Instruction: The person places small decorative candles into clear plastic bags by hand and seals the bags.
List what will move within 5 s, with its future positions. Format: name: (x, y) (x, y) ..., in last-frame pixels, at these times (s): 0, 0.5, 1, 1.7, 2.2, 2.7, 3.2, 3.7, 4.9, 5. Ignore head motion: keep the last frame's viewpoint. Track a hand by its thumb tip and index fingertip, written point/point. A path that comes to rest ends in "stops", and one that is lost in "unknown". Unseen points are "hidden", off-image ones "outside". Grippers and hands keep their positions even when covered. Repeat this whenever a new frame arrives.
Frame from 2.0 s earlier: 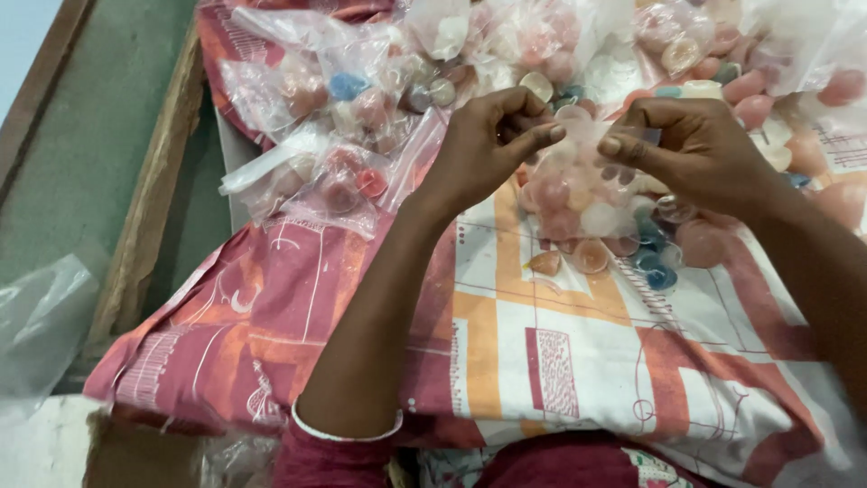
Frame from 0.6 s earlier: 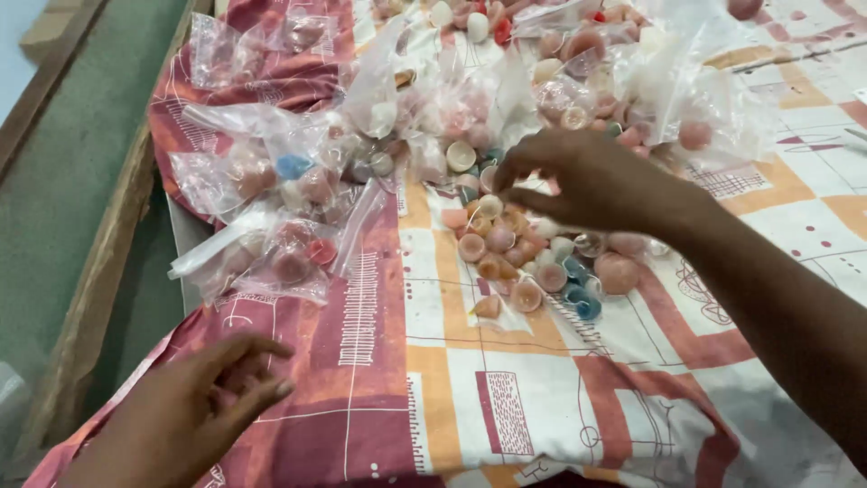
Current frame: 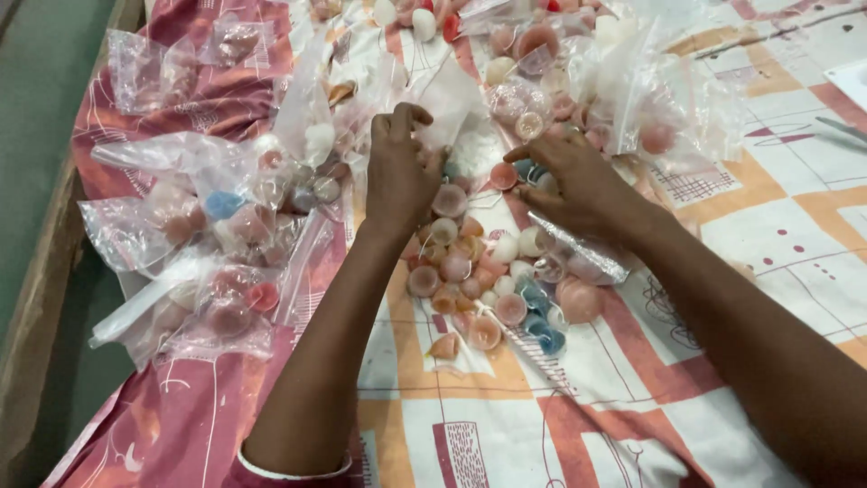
empty clear plastic bags: (447, 106) (465, 82) (427, 164) (471, 225) (430, 235) stops
clear bag of pink candles: (580, 252) (580, 252) (580, 252) (590, 250) (589, 249) (509, 260) (486, 275) (500, 299) (490, 284) (493, 287)
left hand: (447, 150)/(423, 109) (418, 115)/(406, 110) (382, 216)/(379, 210) (441, 254)/(419, 196) (477, 283)/(486, 242) (493, 295)/(486, 245) (473, 264)/(453, 212) (497, 280)/(507, 260) (486, 283)/(466, 259) (488, 288)/(461, 284)
right hand: (517, 197)/(513, 157) (513, 196)/(516, 138) (533, 199)/(522, 118) (576, 285)/(534, 205) (603, 240)/(559, 185) (546, 244)/(523, 186) (539, 247)/(521, 222) (526, 281)/(513, 243) (542, 248)/(536, 240) (536, 237)/(530, 218)

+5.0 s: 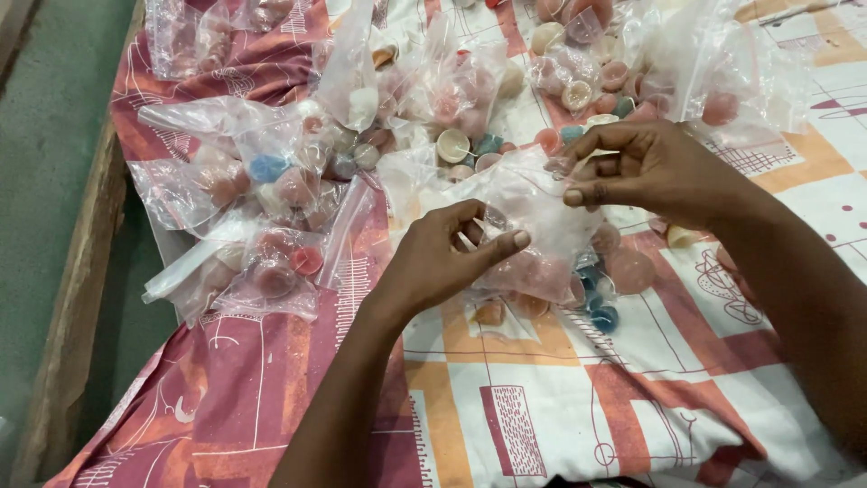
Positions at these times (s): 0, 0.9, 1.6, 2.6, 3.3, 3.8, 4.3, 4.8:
clear bag of pink candles: (531, 241) (521, 250) (519, 250) (517, 253) (512, 250) (512, 250) (409, 343) outside
left hand: (523, 244)/(493, 242) (467, 206)/(465, 211) (483, 210)/(477, 208) (504, 224)/(497, 220) (501, 212)/(496, 207) (489, 214)/(483, 208) (338, 364)/(331, 349) outside
right hand: (575, 194)/(569, 177) (561, 196)/(553, 172) (564, 204)/(565, 204) (538, 222)/(537, 217) (534, 220)/(531, 211) (543, 209)/(528, 205) (455, 280)/(461, 297) outside

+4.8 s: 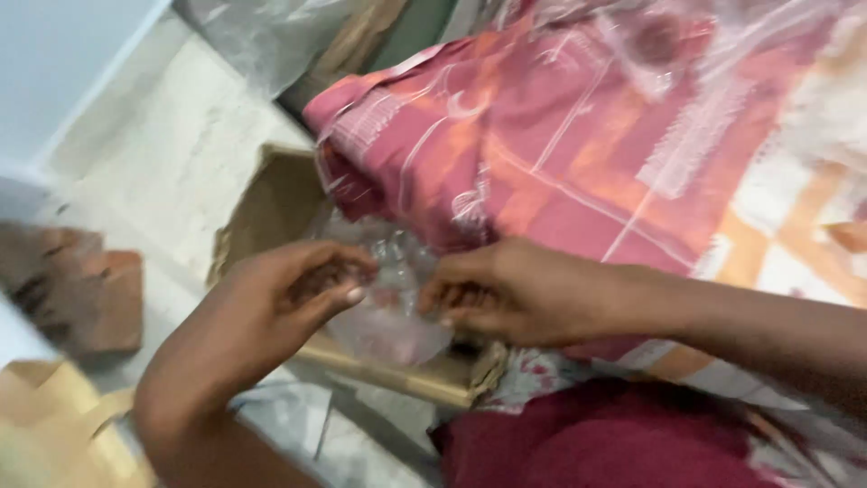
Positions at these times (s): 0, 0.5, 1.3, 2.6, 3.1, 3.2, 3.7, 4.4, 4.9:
empty clear plastic bags: (793, 100) (793, 100) (780, 159) outside outside outside outside outside outside
left hand: (358, 296)/(368, 272) (600, 193)/(621, 156) outside outside outside outside outside outside outside
right hand: (452, 323)/(431, 308) (768, 193)/(754, 171) outside outside outside outside outside outside outside

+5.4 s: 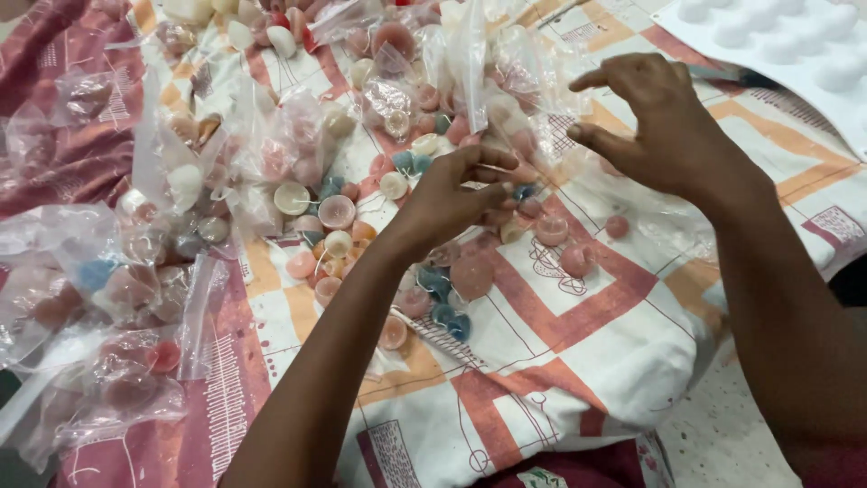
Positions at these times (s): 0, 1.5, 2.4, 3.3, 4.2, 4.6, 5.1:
clear bag of red, pink and white candles: hidden outside (365, 340) (371, 337) (370, 345) (378, 350) (378, 348)
left hand: (510, 189)/(515, 167) (285, 283)/(285, 256) (325, 312)/(325, 311) (328, 303)/(327, 291) (359, 307)/(358, 288) (366, 311)/(359, 289) (367, 309)/(364, 295)
right hand: (578, 145)/(579, 89) (364, 483)/(301, 448) (374, 276)/(364, 266) (383, 277)/(381, 268) (387, 296)/(384, 293) (392, 300)/(393, 294) (394, 284)/(387, 275)

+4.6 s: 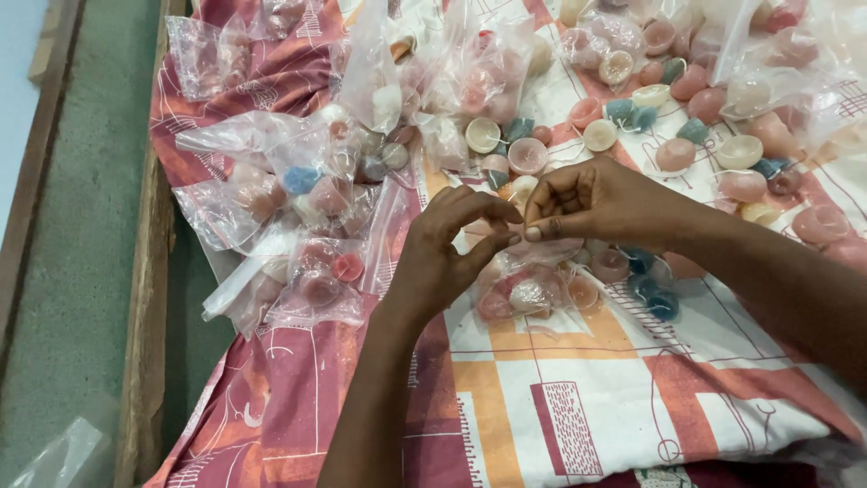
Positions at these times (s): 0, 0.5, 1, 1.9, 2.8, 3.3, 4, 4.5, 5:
clear bag of red, pink and white candles: (522, 282) (524, 280) (525, 282) (529, 279) (529, 265) (517, 263) (441, 221) (471, 260) (482, 263)
left hand: (513, 242)/(511, 218) (516, 240)/(519, 223) (524, 249)/(528, 229) (524, 251)/(526, 237) (542, 260)/(537, 243) (497, 219)/(489, 208) (416, 167)/(422, 162) (455, 202)/(453, 201) (484, 215)/(479, 210)
right hand: (535, 237)/(534, 232) (541, 221)/(531, 212) (544, 242)/(528, 213) (543, 228)/(541, 233) (540, 194)/(538, 211) (531, 200)/(530, 190) (480, 252)/(460, 192) (515, 236)/(522, 212) (547, 167)/(549, 133)

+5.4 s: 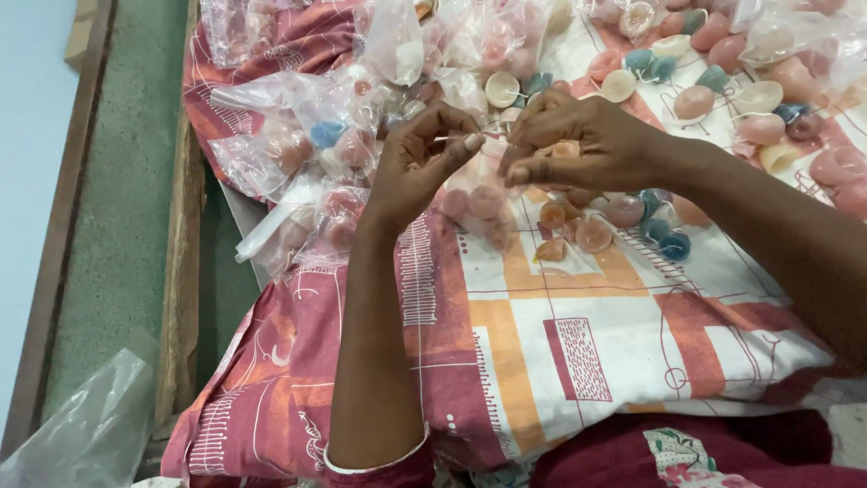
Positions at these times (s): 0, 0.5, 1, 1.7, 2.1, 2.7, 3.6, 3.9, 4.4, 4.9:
clear bag of red, pink and white candles: (477, 190) (486, 175) (487, 168) (490, 163) (498, 161) (495, 163) (484, 171) (447, 204) outside hidden
pale pink cup-shaped candle: (485, 201) (499, 176) (504, 172) (507, 165) (516, 164) (516, 168) (512, 171) (479, 179) hidden hidden
left hand: (474, 144)/(472, 138) (456, 136)/(446, 120) (452, 137)/(437, 109) (449, 138)/(431, 116) (467, 140)/(451, 114) (485, 148)/(478, 143) (474, 144)/(466, 139) (442, 175)/(426, 171) outside outside
right hand: (519, 182)/(514, 171) (537, 132)/(539, 124) (549, 128)/(538, 106) (547, 122)/(548, 114) (537, 131)/(541, 116) (527, 135)/(534, 124) (498, 145)/(504, 128) (460, 174)/(466, 155) outside/(315, 480) outside

